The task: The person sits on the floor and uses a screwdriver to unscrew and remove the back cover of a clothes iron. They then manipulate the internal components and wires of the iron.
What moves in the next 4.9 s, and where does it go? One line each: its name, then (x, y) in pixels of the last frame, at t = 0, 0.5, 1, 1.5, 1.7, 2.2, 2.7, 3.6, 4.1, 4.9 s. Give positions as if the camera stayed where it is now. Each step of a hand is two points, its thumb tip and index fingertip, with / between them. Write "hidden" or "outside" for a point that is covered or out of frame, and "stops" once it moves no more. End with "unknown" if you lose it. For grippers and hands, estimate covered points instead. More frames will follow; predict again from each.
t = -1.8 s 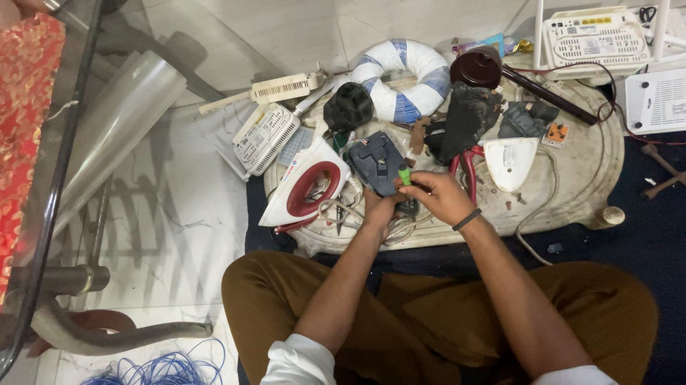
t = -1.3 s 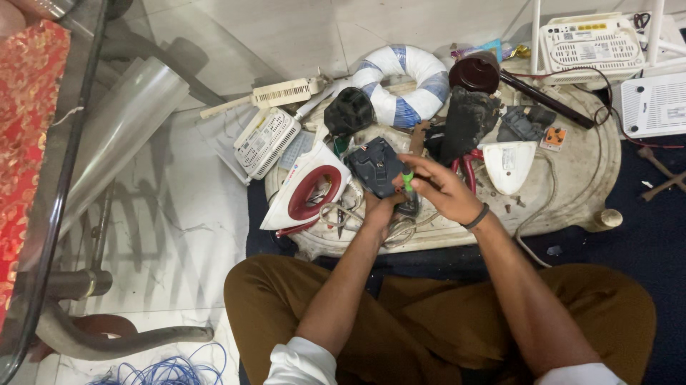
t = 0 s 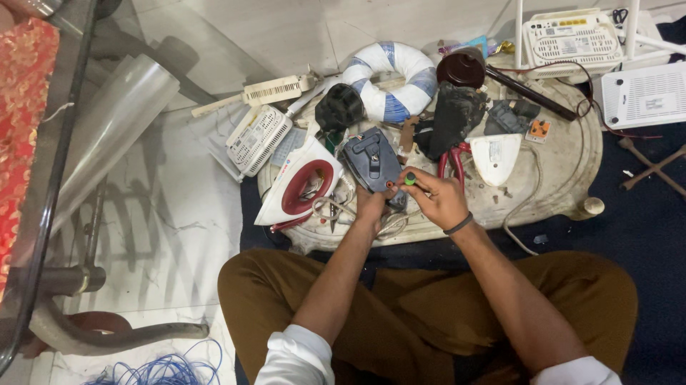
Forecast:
green-handled screwdriver: (407, 183) (404, 194) hidden hidden hidden hidden (422, 157) (424, 183) (426, 181) (434, 172)
dark grey iron base: (376, 165) (375, 166) (375, 165) (378, 164) (380, 165) (380, 167) (386, 169) (386, 166) (388, 166) (392, 164)
left hand: (397, 188)/(388, 174) (391, 194)/(372, 174) (398, 191)/(389, 178) (398, 190)/(385, 176) (398, 190)/(387, 174) (399, 187)/(392, 175) (408, 189)/(396, 178) (398, 200)/(389, 177) (383, 173)/(387, 169) (374, 168)/(386, 166)
right hand: (405, 188)/(405, 174) (400, 185)/(396, 187) (403, 165)/(407, 190) (419, 163)/(409, 188) (421, 164)/(408, 187) (407, 160)/(406, 182) (400, 147)/(407, 146) (407, 192)/(414, 170) (405, 186)/(416, 166) (414, 171)/(421, 156)

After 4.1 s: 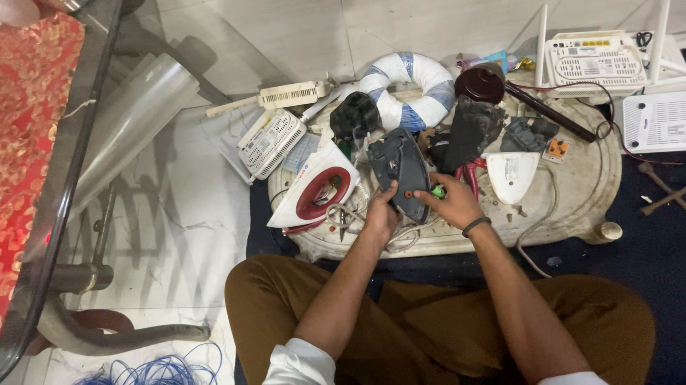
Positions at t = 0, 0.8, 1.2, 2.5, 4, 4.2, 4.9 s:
green-handled screwdriver: (438, 191) (447, 183) (445, 183) (447, 184) (434, 195) (432, 194) (421, 208)
dark grey iron base: (400, 174) (404, 173) (405, 166) (404, 167) (396, 189) stops
left hand: (394, 181)/(398, 177) (386, 176)/(397, 174) (381, 177)/(397, 176) (380, 177)/(398, 177) (390, 200)/(377, 214) (389, 201)/(381, 212) (366, 194)/(342, 177)
right hand: (416, 196)/(428, 176) (427, 181)/(434, 166) (410, 197)/(437, 161) (422, 187)/(438, 168) (420, 199)/(426, 177) (423, 199)/(423, 179) (425, 209)/(407, 194)

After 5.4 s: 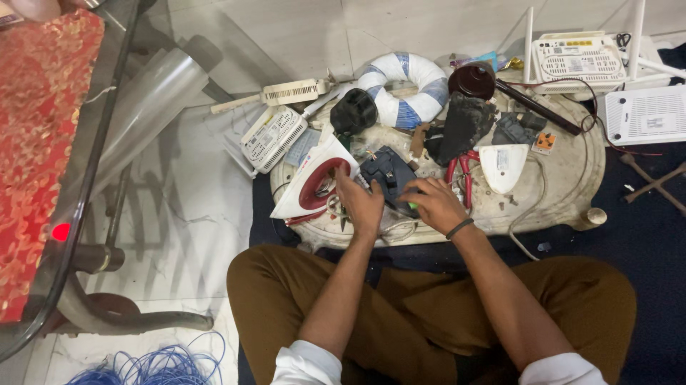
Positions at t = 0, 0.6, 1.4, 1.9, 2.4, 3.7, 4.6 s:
green-handled screwdriver: (413, 204) (420, 193) (442, 166) (442, 171) (439, 176) (431, 188) hidden
left hand: (375, 180)/(341, 163) (399, 192)/(380, 166) (411, 203)/(387, 167) (421, 213)/(384, 164) (427, 224)/(398, 176) (426, 207)/(432, 198) (430, 208)/(430, 203)
right hand: (420, 208)/(403, 200) (412, 204)/(416, 171) (435, 172)/(430, 159) (436, 170)/(430, 157) (431, 177)/(425, 167) (428, 197)/(417, 186) (434, 170)/(435, 198)

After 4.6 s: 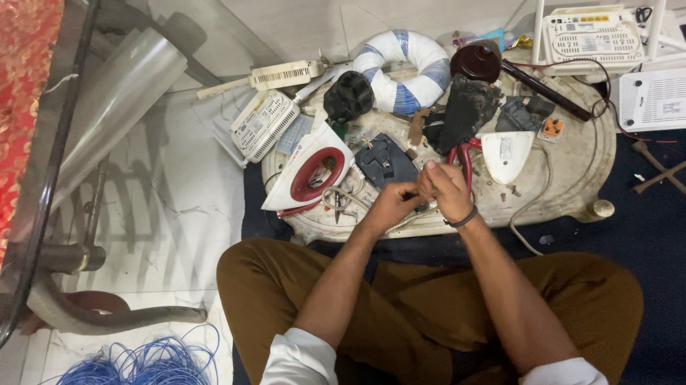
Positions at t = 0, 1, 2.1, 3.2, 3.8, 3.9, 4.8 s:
right hand: (432, 161)/(433, 190) (425, 161)/(430, 189) (429, 159)/(434, 190) (433, 152)/(426, 178) (417, 165)/(427, 192) (421, 164)/(433, 190) (421, 191)/(417, 176)

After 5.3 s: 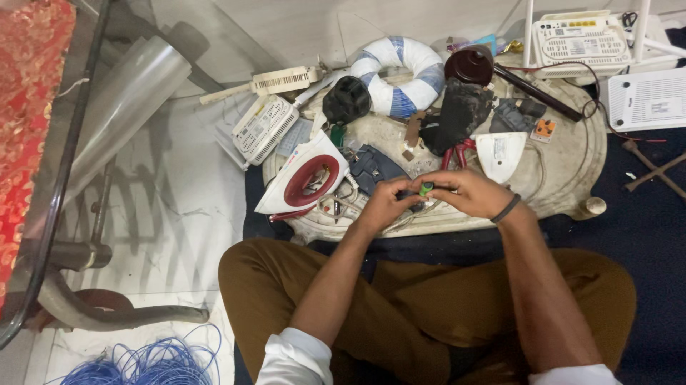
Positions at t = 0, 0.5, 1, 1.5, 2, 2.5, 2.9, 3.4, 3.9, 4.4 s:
dark grey iron base: (381, 175) (381, 173) (380, 176) (389, 167) (389, 165) (388, 165) (391, 165) stops
left hand: (422, 201)/(423, 190) (418, 199)/(423, 187) (427, 200)/(431, 190) (426, 197)/(423, 181) (421, 195)/(426, 191) (410, 210)/(419, 192) (415, 209)/(419, 195) stops
right hand: (429, 197)/(416, 185) (418, 196)/(419, 178) (429, 194)/(416, 176) (427, 193)/(427, 174) (429, 176)/(417, 194) (415, 172)/(427, 192) (423, 158)/(418, 187) (428, 160)/(422, 186) (418, 179)/(397, 181) (421, 180)/(430, 196)

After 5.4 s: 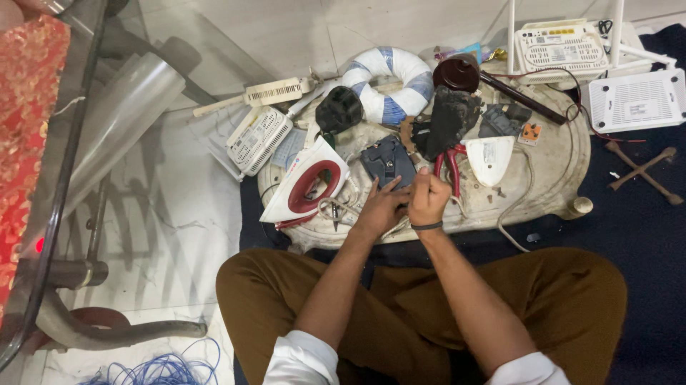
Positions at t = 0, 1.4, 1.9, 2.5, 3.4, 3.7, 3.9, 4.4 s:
green-handled screwdriver: hidden (466, 176) (461, 175) (454, 165) (441, 168) stops
white and red iron housing: (307, 184) (307, 184) (307, 184) (307, 184) (309, 178) (309, 175) (309, 174) (333, 138)
left hand: (407, 213)/(416, 198) (418, 215)/(426, 204) (416, 214)/(428, 196) (411, 202)/(411, 178) (354, 169)/(326, 168) (349, 177)/(330, 162) (345, 178)/(331, 166) (354, 174)/(359, 160)
right hand: (423, 169)/(419, 194) (493, 149)/(473, 165) (488, 152)/(478, 160) (448, 169)/(470, 142) (436, 160)/(439, 145) (437, 160)/(437, 146) (435, 161)/(436, 146) (426, 165)/(436, 143)

